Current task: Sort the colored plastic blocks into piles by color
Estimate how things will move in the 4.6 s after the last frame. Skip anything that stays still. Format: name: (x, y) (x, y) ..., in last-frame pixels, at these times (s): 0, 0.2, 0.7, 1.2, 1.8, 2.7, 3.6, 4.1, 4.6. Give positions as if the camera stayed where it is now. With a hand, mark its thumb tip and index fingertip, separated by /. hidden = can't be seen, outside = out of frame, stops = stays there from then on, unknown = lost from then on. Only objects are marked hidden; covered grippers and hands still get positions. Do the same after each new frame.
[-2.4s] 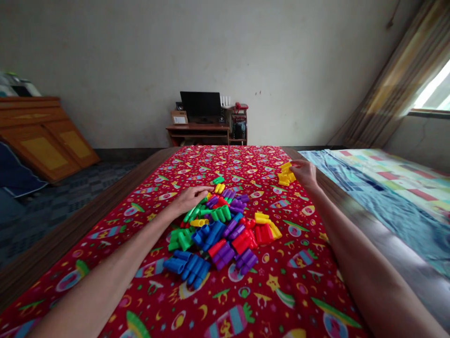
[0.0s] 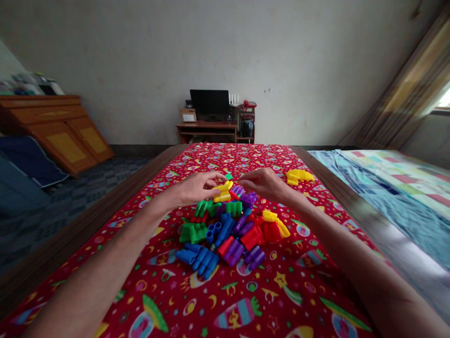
yellow plastic block: (223, 194) (228, 187) (299, 161) (302, 172) hidden hidden hidden hidden hidden
yellow plastic block: (229, 185) (229, 185) (229, 185) (229, 185) (241, 185) (272, 169) (279, 174) stops
yellow plastic block: (269, 216) (269, 216) (269, 216) (269, 216) (269, 216) (269, 216) (269, 216) (294, 168) (294, 176)
left hand: (225, 194)/(228, 185) (235, 191)/(234, 179) (230, 189)/(233, 184) (227, 191)/(229, 192) (232, 194)/(238, 197) (231, 196)/(239, 195) (248, 215)/(250, 213) stops
right hand: (241, 184)/(241, 190) (234, 189)/(231, 185) (303, 161)/(301, 158) (302, 170)/(306, 169) (246, 191)/(238, 182) (276, 173)/(273, 173) (262, 220)/(260, 213) (298, 162)/(293, 162) (294, 164)/(289, 164)

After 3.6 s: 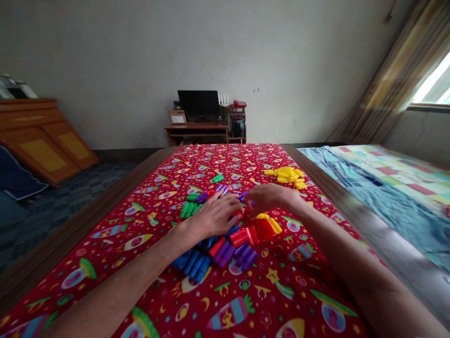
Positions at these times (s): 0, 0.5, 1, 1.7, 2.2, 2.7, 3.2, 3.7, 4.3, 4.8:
yellow plastic block: (262, 216) (283, 166) (283, 174) hidden hidden hidden hidden hidden hidden hidden
yellow plastic block: (274, 225) (274, 225) (274, 225) (274, 225) (270, 222) (257, 211) (297, 167) hidden hidden hidden
left hand: (239, 215)/(241, 213) (236, 214)/(239, 212) (237, 213)/(240, 212) (246, 223)/(245, 218) (262, 238)/(272, 228) (244, 210)/(248, 211) (185, 180)/(191, 179) (186, 185)/(192, 187) stops
right hand: (253, 219)/(252, 212) (286, 161)/(282, 160) (282, 162)/(278, 163) (254, 193)/(249, 196) (259, 192)/(257, 193) (257, 217)/(254, 209) (295, 169)/(295, 163) (268, 171)/(267, 167) (289, 162)/(287, 165) unknown

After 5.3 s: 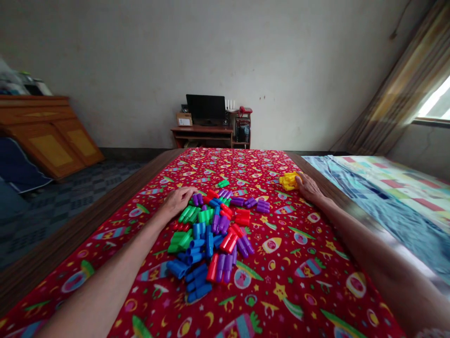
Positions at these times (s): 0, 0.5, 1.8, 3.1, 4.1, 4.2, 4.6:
purple plastic block: (250, 203) (250, 203) (236, 195) (257, 178) stops
purple plastic block: hidden hidden hidden (232, 210) (266, 173) (268, 176) (267, 178)
right hand: (296, 177)/(295, 173) (260, 185)/(254, 186) (235, 201)/(235, 198) (263, 182)/(257, 176) (269, 174)/(268, 173) (272, 178)/(271, 178) (262, 177)/(259, 180)

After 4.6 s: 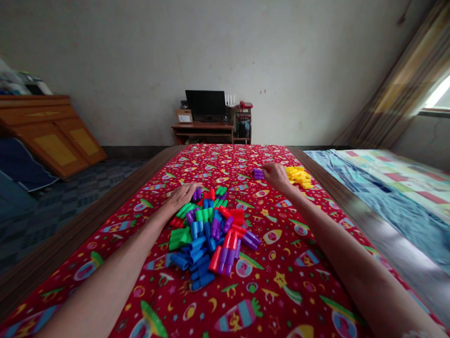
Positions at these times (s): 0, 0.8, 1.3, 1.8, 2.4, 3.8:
purple plastic block: hidden (222, 195) (234, 193) (239, 192) (258, 174) (260, 176)
left hand: (197, 183)/(202, 190) (200, 180)/(207, 185) (224, 200)/(222, 196) (226, 201)/(224, 200) (204, 198)/(204, 195) (215, 225)/(221, 212)
right hand: (263, 171)/(259, 174) (230, 195)/(229, 194) (237, 200)/(230, 195) (241, 199)/(235, 195) (255, 175)/(251, 179) (234, 222)/(228, 219)

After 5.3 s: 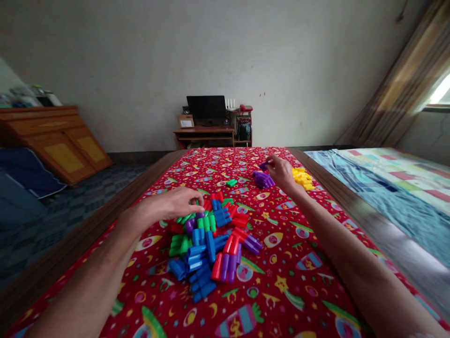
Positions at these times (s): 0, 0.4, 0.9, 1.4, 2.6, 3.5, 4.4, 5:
purple plastic block: (264, 166) (264, 176) hidden hidden hidden hidden hidden hidden
purple plastic block: hidden (200, 213) (207, 192) (249, 175) hidden hidden hidden hidden
purple plastic block: (189, 225) (189, 225) (189, 225) (199, 219) (221, 181) (267, 177) hidden hidden
purple plastic block: (252, 245) (252, 245) (252, 245) (252, 245) (252, 245) (252, 245) (247, 247) (265, 180)
left hand: (202, 209)/(200, 210) (198, 225)/(202, 220) (206, 188)/(207, 184) (196, 215)/(203, 208) (221, 185)/(216, 182) (197, 192)/(200, 194) (196, 193)/(201, 198) (197, 194)/(201, 198)
right hand: (267, 166)/(263, 162) (269, 172)/(266, 174) (235, 178)/(236, 186) (251, 175)/(254, 181) (233, 180)/(237, 189) (270, 177)/(273, 178) (251, 251)/(241, 243) (266, 187)/(266, 185)

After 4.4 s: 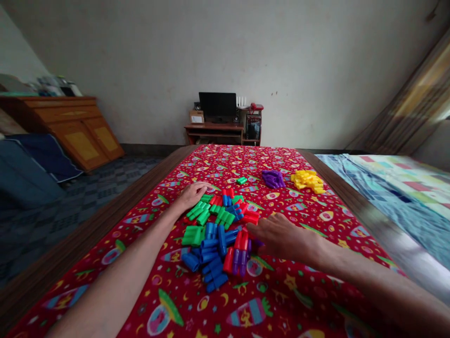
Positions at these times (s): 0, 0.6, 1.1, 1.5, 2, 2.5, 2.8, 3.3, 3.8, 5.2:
purple plastic block: (257, 243) (275, 180) (276, 184) hidden hidden hidden hidden hidden hidden hidden
green plastic block: (242, 180) (242, 180) (242, 180) (242, 180) (250, 195) (246, 200) (254, 194) (317, 197) hidden (327, 205)
left hand: (208, 188)/(211, 192) (208, 188)/(212, 192) (220, 185)/(226, 182) (232, 179)/(235, 175) (236, 192)/(245, 200) (229, 205)/(229, 198) stops
right hand: (260, 247)/(250, 239) (276, 186)/(275, 184) (238, 193)/(235, 183) (248, 186)/(239, 192) (255, 188)/(251, 186) (245, 200)/(247, 206) (255, 192)/(252, 197) (318, 192)/(316, 195) (298, 189)/(294, 191) (300, 180)/(297, 185)

